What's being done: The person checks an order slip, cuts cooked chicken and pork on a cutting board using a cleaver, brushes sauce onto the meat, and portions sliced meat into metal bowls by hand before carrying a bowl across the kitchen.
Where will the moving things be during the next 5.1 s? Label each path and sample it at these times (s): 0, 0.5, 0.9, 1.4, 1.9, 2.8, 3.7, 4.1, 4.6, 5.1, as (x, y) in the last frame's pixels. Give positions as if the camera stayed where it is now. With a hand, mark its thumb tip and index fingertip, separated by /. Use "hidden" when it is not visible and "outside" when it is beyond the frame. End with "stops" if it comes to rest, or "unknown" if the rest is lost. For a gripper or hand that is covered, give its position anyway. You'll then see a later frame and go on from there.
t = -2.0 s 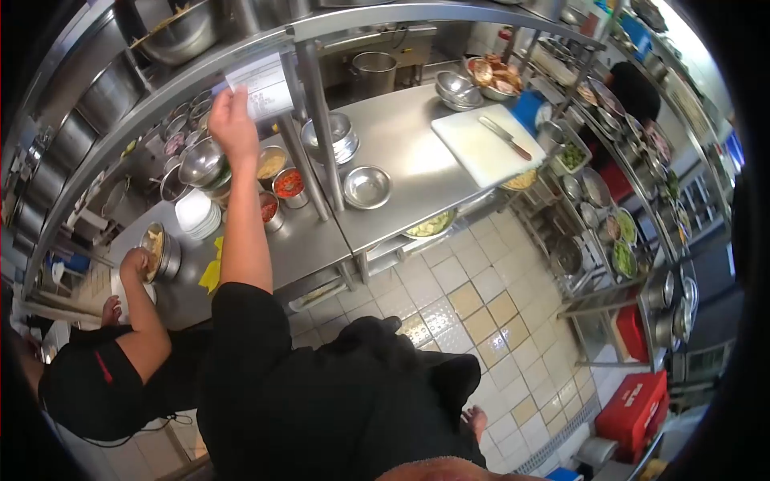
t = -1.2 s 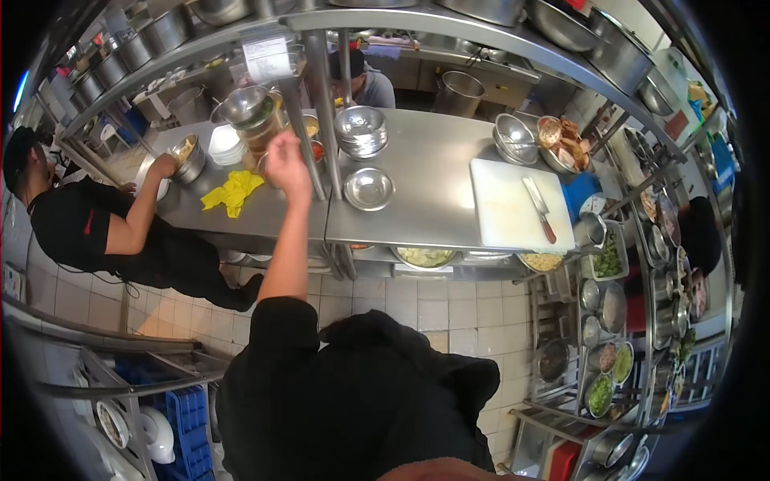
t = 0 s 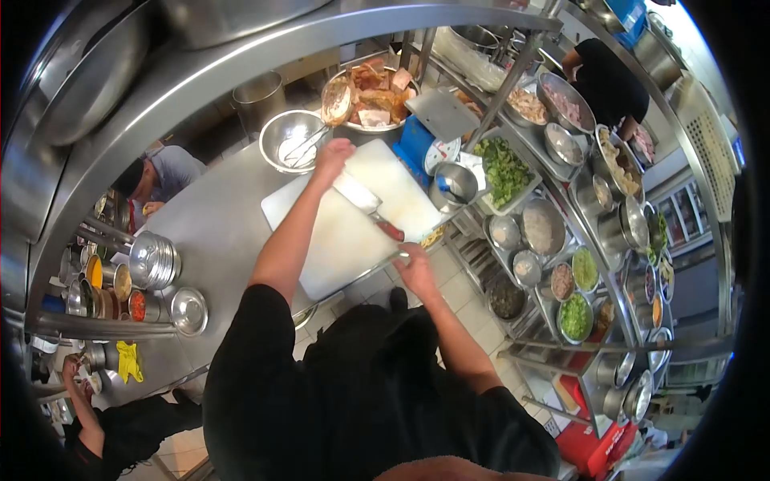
cleaver with wooden handle: (366, 202) (373, 204) (385, 209) (385, 209) (439, 237) (419, 208) (387, 226) (370, 215) (400, 192) (394, 212)
golden cooked chicken half: (337, 100) (334, 105) (339, 96) (340, 91) (329, 116) (375, 204) (378, 203) (376, 203) (369, 207) (354, 200)
left hand: (352, 149)/(350, 144) (331, 105)/(326, 107) (331, 85)/(328, 83) (345, 96)/(337, 84) (322, 115)/(320, 105) (373, 217)/(355, 201) (369, 217)/(351, 210) (367, 216)/(351, 213) (360, 200)/(334, 206) (368, 222)/(351, 200)
right hand: (396, 262)/(402, 247) (400, 238)/(399, 221) (416, 244)/(412, 228) (418, 243)/(413, 226) (441, 235)/(433, 231) (439, 237)/(440, 241) (411, 244)/(416, 247) (384, 227)/(387, 230) (427, 210)/(434, 208) (425, 233)/(429, 236)

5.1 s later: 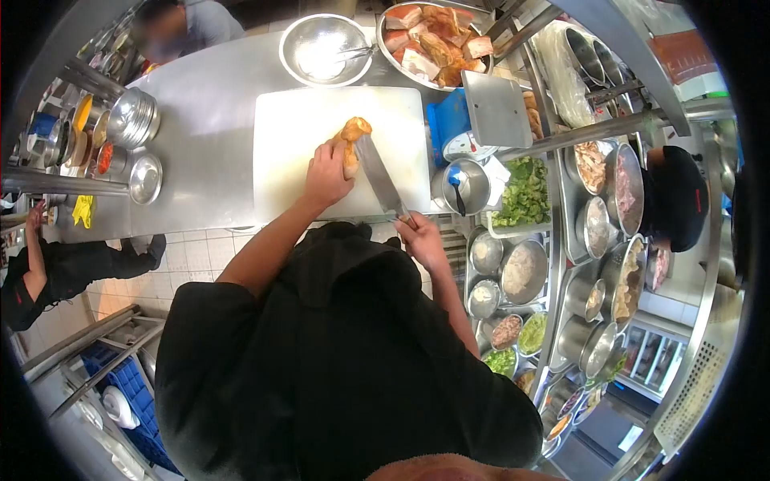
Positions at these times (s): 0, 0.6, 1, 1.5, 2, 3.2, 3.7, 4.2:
cleaver with wooden handle: (381, 180) (382, 192) (355, 188) (360, 193) (367, 179) (361, 178) (362, 182) (379, 196)
golden cooked chicken half: (350, 142) (347, 143) (333, 139) (305, 154) stops
small shallow metal bowl: (129, 117) (129, 117) (129, 117) (118, 121) (124, 119) (218, 173) stops
left hand: (348, 175)/(343, 143) (337, 171)/(337, 142) (320, 171)/(321, 143) (154, 119)/(140, 114) (123, 126)/(127, 125) (214, 211)/(208, 202) (266, 156)/(259, 155) (424, 42)/(422, 42)
right hand: (397, 223)/(400, 228) (401, 231)/(401, 236) (377, 220)/(382, 228) (394, 237)/(396, 241) (399, 240)/(393, 237) (363, 227)/(377, 221) (359, 235)/(373, 234) (382, 250)/(393, 249)

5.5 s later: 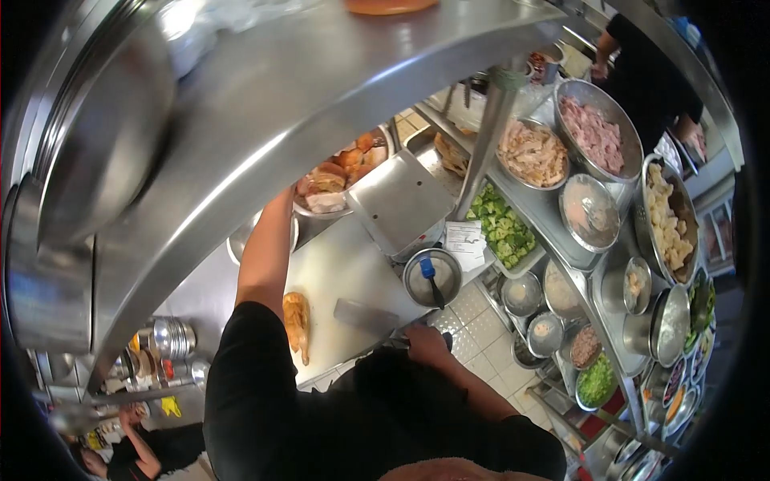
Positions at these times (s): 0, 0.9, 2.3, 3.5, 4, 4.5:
cleaver with wooden handle: (371, 319) (375, 307) (350, 307) (338, 311) (350, 321) (361, 304)
left hand: (311, 135)/(309, 124) (346, 316)/(335, 298) (348, 312)/(337, 304) (342, 316)/(334, 305) (345, 314)/(334, 303) (358, 306)/(349, 292)
right hand: (405, 347)/(408, 336) (388, 340)/(392, 330) (368, 333)/(376, 332) (355, 335)/(364, 334) (369, 347)/(376, 346) (381, 329)/(387, 329)

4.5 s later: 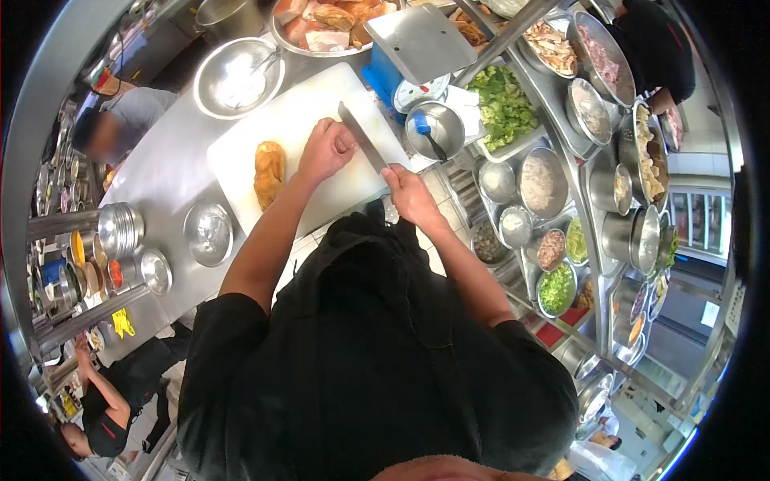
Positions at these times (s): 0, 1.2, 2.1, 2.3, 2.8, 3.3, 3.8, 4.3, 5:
cleaver with wooden handle: (365, 142) (346, 130) (407, 177) (403, 170) (401, 159) (401, 154) (397, 148) (395, 147) (368, 159)
block of cooked pork belly: (345, 139) (347, 138) (322, 121) (315, 123) (304, 121) stops
block of cooked pork belly: hidden hidden hidden hidden hidden hidden hidden (358, 106) (359, 148)
left hand: (353, 151)/(346, 133) (352, 152)/(345, 143) (333, 128)/(333, 112) (324, 127)/(321, 107) (286, 4)/(277, 0) (296, 17)/outside (297, 12)/outside (357, 119)/(350, 93) (352, 169)/(348, 149)
right hand: (389, 170)/(390, 175) (367, 160)/(373, 165) (425, 209)/(424, 218) (423, 206)/(422, 211) (423, 196)/(420, 198) (424, 195)/(421, 196) (422, 192)/(420, 193) (419, 191)/(418, 196) (391, 195)/(394, 195)

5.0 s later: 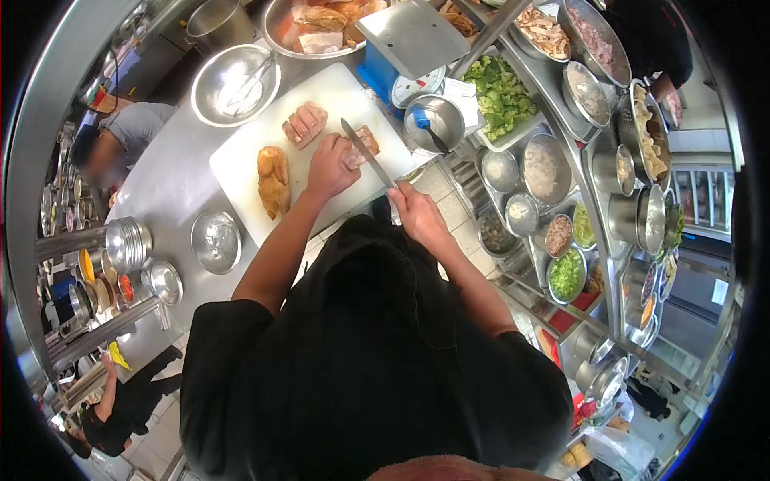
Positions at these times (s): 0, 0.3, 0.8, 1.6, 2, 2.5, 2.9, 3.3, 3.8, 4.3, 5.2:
cleaver with wooden handle: (369, 156) (365, 157) (366, 157) (366, 180) (346, 152) (343, 153) (344, 160) (347, 162) (392, 187) (395, 150) (399, 143)
left hand: (354, 167)/(350, 148) (354, 165)/(350, 149) (353, 164)/(348, 151) (351, 172)/(345, 154) (351, 171)/(345, 157) (352, 170)/(346, 157) (351, 172)/(346, 160) (350, 169)/(343, 156) (348, 174)/(340, 158) (368, 160)/(362, 143) (364, 160)/(357, 144)
right hand: (395, 190)/(398, 190) (393, 190)/(399, 193) (383, 187)/(390, 189) (392, 202)/(396, 202) (368, 179)/(374, 181) (366, 177)/(373, 180) (360, 174)/(368, 179) (368, 185)/(376, 188) (422, 222)/(424, 227) (410, 184)/(413, 188) (412, 185)/(413, 192)

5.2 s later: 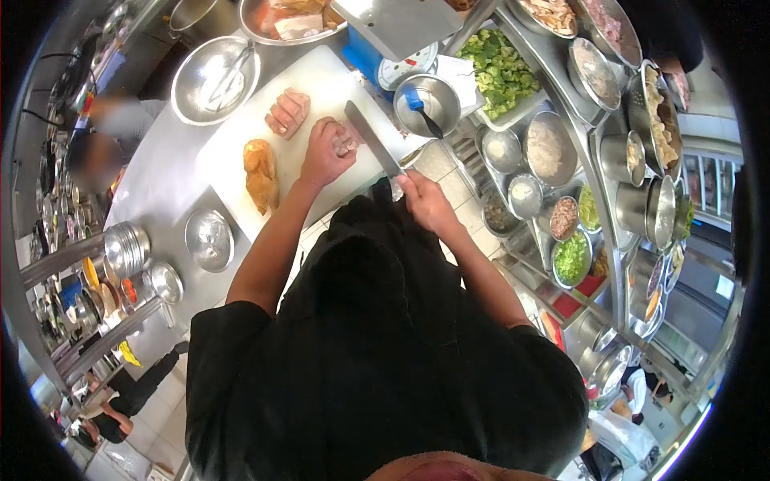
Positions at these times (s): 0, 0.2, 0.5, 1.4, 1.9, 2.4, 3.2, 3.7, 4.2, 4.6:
cleaver with wooden handle: (375, 142) (371, 143) (351, 142) stops
block of cooked pork belly: (288, 113) (288, 113) (288, 113) (288, 113) (288, 113) (288, 113) (288, 110) (286, 107) (368, 110) (372, 108)
block of cooked pork belly: (348, 139) (347, 140) (349, 135) (313, 161) (334, 142) (345, 132) (323, 156) stops
blue basting brush with black handle: (422, 111) (422, 111) (422, 111) (417, 105) (422, 112) (383, 126) (431, 110) (427, 116) (413, 98) (430, 103)
left hand: (351, 149)/(343, 133) (351, 150)/(342, 134) (352, 150)/(344, 132) (289, 145)/(308, 134) (313, 126)/(337, 118) (326, 113)/(350, 108) (314, 130)/(297, 106) (291, 91)/(288, 85) (345, 81)/(376, 83) (345, 84)/(374, 85)
right hand: (402, 176)/(404, 183) (400, 178)/(403, 183) (390, 168)/(392, 174) (419, 119)/(421, 116) (435, 121)/(435, 114) (400, 136)/(397, 128) (445, 117)/(444, 111) (440, 114)/(441, 114) (435, 114)/(431, 103) (445, 116)/(443, 108)

